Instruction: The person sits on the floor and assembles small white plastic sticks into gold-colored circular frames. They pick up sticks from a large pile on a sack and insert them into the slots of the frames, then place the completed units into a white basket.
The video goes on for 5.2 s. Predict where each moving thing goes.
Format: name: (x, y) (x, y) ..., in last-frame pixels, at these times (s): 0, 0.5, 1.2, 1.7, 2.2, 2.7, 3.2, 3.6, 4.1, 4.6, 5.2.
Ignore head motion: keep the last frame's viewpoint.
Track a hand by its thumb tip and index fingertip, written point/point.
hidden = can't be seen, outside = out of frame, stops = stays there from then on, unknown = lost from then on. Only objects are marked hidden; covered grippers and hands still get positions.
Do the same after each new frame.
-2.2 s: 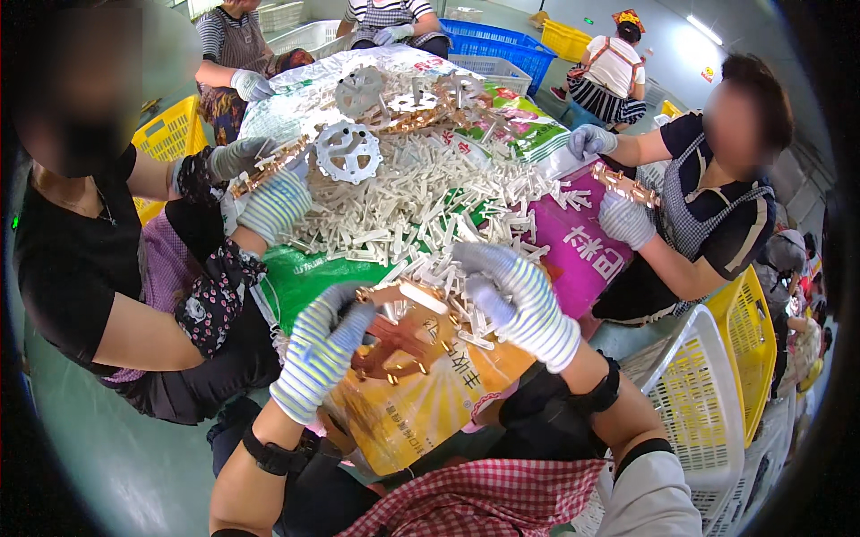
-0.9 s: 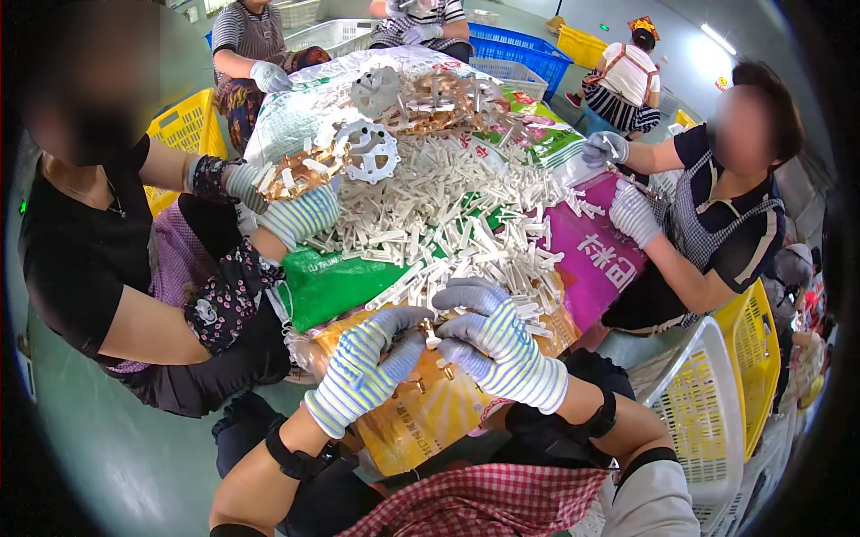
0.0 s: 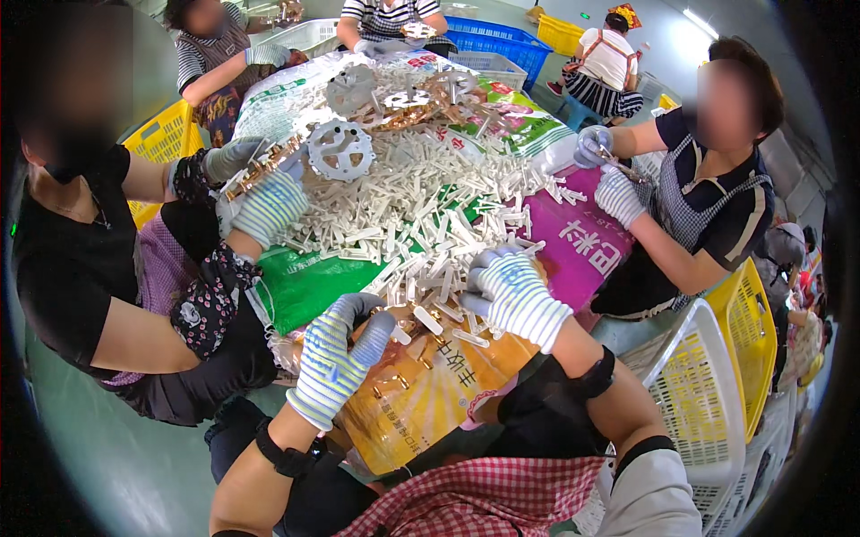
left hand: (387, 324)/(380, 307) (382, 337)/(383, 306) (402, 344)/(410, 311) (412, 338)/(407, 320) (399, 338)/(390, 295) (403, 334)/(398, 299) (409, 337)/(409, 303) (407, 339)/(407, 303) (406, 339)/(408, 303) (406, 343)/(409, 305) (404, 328)/(406, 310)
right hand: (470, 301)/(479, 284) (460, 292)/(467, 280) (421, 342)/(427, 325) (431, 342)/(428, 318) (466, 285)/(467, 270) (452, 292)/(438, 266) (427, 333)/(425, 315) (417, 344)/(419, 330) (418, 341)/(422, 327) (416, 343)/(421, 325) (432, 329)/(428, 311)

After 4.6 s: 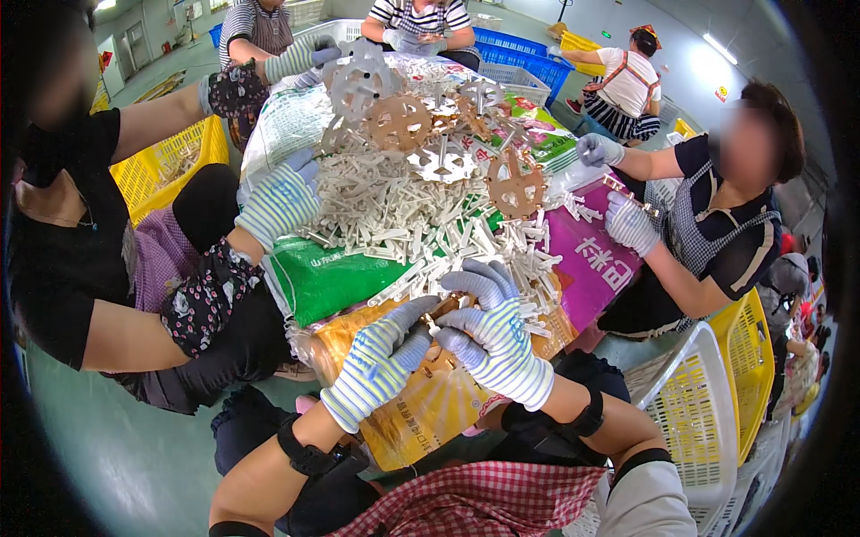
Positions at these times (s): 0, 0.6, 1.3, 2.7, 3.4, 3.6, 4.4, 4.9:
gold circular frame: (435, 329) (438, 328) (437, 276) (431, 330) (431, 334) (434, 331) (432, 317) (428, 320)
left hand: (428, 340)/(432, 304) (429, 325)/(430, 308) (413, 306)/(420, 290) (432, 350)/(440, 304) (451, 353)/(445, 306) (450, 344)/(446, 309) (403, 307)/(400, 289) (397, 321)/(401, 290)
right hand: (440, 341)/(445, 323) (459, 326)/(455, 309) (506, 259)/(486, 245) (445, 353)/(443, 335) (452, 358)/(446, 336) (451, 357)/(448, 335) (485, 346)/(489, 328) (484, 337)/(482, 320)

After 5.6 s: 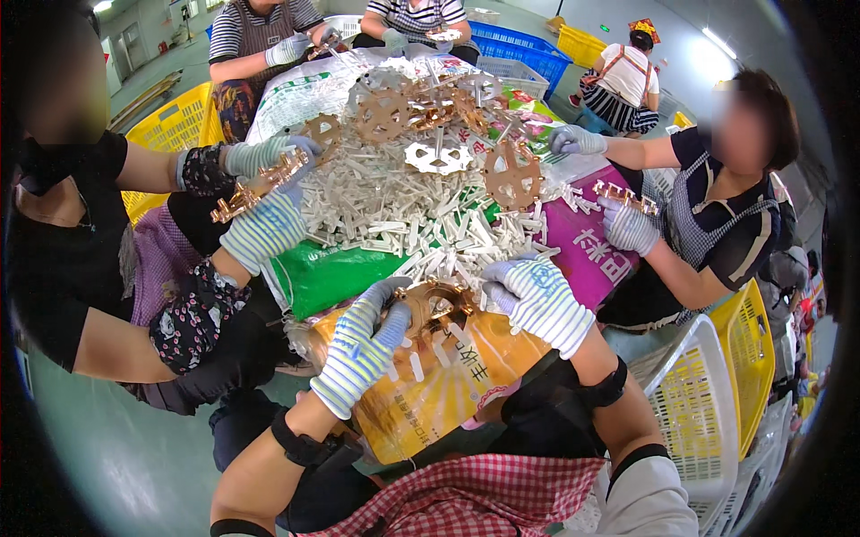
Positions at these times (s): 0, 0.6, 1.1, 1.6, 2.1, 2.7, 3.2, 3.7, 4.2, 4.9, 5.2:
gold circular frame: (430, 311) (434, 313) (426, 321) (435, 322) (430, 329) (429, 321) (425, 322) (424, 324) (417, 335) (412, 321) (413, 322)
left hand: (404, 309)/(408, 287) (420, 324)/(425, 299) (433, 331)/(437, 305) (434, 322)/(422, 300) (405, 321)/(407, 302) (411, 314)/(401, 294) (410, 322)/(416, 293) (426, 317)/(418, 304) (402, 314)/(399, 300) (393, 314)/(400, 280) (393, 316)/(399, 283)
right hand: (490, 293)/(486, 276) (447, 331)/(452, 311) (436, 345)/(434, 325) (482, 271)/(490, 262) (465, 277)/(467, 266) (481, 260)/(470, 246) (436, 327)/(440, 314) (428, 340)/(426, 328) (475, 275)/(481, 261) (464, 284)/(462, 270) (460, 289)/(456, 278)

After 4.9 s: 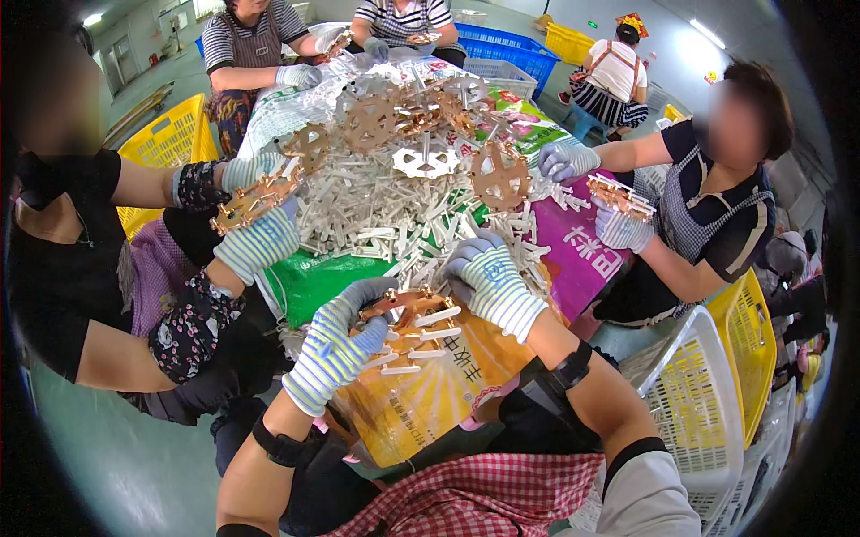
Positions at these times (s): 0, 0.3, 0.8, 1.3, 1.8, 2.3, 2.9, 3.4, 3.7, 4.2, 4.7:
gold circular frame: (402, 326) (403, 327) (404, 330) (405, 333) (409, 337) (416, 347) (432, 344) (697, 418) (657, 491) (618, 514) (616, 513)
left hand: (382, 320)/(389, 286) (383, 322)/(388, 289) (386, 319)/(391, 296) (397, 323)/(403, 299) (412, 323)/(407, 301) (399, 305)/(401, 292) (378, 281)/(402, 281) (320, 280)/(337, 270) (360, 315)/(361, 279) (328, 320)/(332, 304) (301, 336)/(314, 307)
right hand: (454, 287)/(452, 274) (451, 293)/(446, 282) (460, 283)/(459, 274) (424, 328)/(424, 313) (421, 333)/(425, 316) (437, 322)/(425, 286) (456, 352)/(430, 326) (718, 421)/(714, 413) (667, 492)/(667, 487) (623, 520)/(624, 517) (623, 517)/(625, 517)

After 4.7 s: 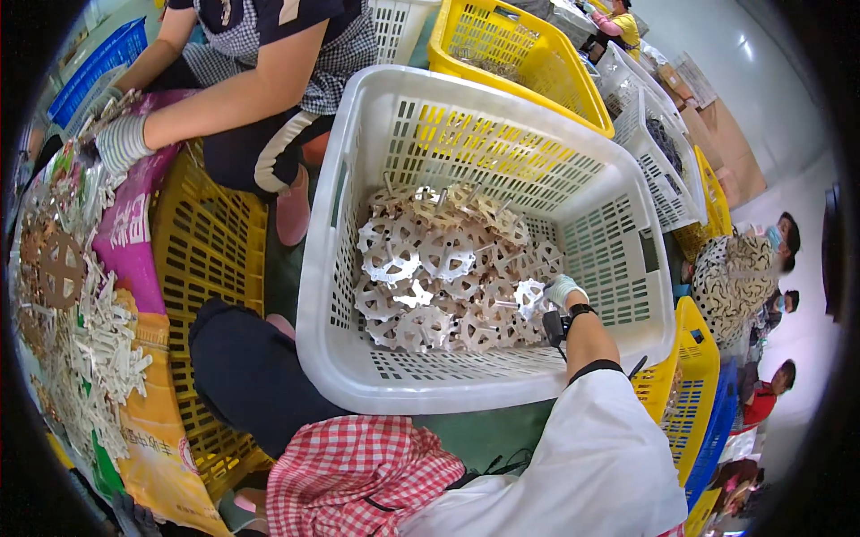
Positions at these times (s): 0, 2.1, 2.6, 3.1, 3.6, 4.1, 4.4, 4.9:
gold circular frame: (535, 298) (530, 322) hidden hidden hidden hidden hidden hidden
gold circular frame: (58, 266) (58, 266) (58, 266) (58, 266) (73, 257) (48, 356) (131, 487) (161, 494)
right hand: (546, 296)/(549, 292) (542, 314)/(541, 313) (546, 264)/(547, 263) (346, 346)/(326, 334) (66, 249)/(60, 207) (32, 339)/(30, 326) (82, 460)/(85, 449) (136, 464)/(113, 461)

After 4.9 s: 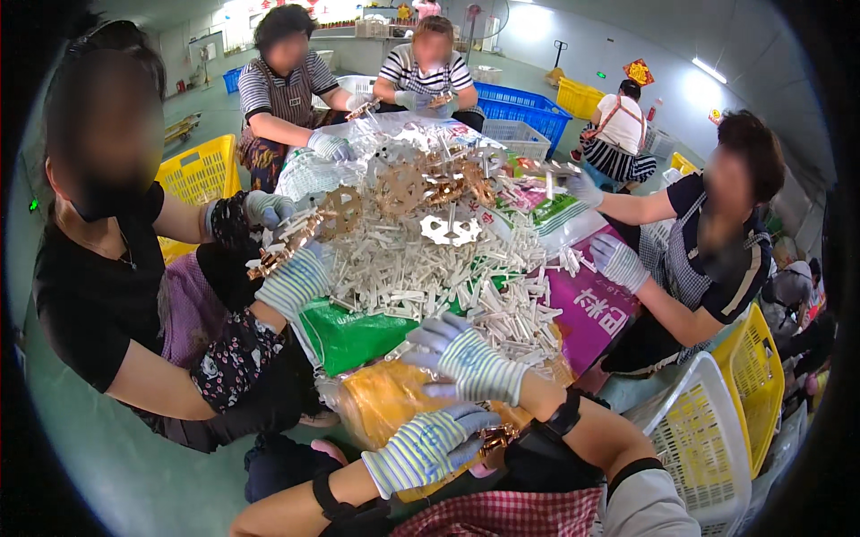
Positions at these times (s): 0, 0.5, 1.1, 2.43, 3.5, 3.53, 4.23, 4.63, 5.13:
gold circular frame: (494, 438) (481, 438) (447, 404) (443, 400) (445, 407) (445, 407) (444, 400) (445, 393) (449, 394)
white plastic stick: hidden hidden (449, 351) (451, 391) (458, 375) (458, 374) (466, 372) hidden hidden
white plastic stick: hidden hidden hidden hidden hidden hidden (442, 346) (445, 388) (448, 384)
left hand: (482, 447)/(496, 420) (486, 449)/(496, 417) (438, 395)/(437, 372) (433, 393)/(441, 374) (438, 394)/(432, 373) (435, 394)/(429, 372) (428, 392)/(428, 374) (433, 388)/(444, 368) (437, 387)/(447, 370)
right hand: (434, 384)/(416, 355) (421, 362)/(404, 344) (460, 342)/(449, 331) (458, 406)/(458, 390) (457, 398)/(455, 374) (459, 393)/(455, 372) (456, 342)/(458, 331) (457, 397)/(458, 384) (459, 393)/(463, 381)

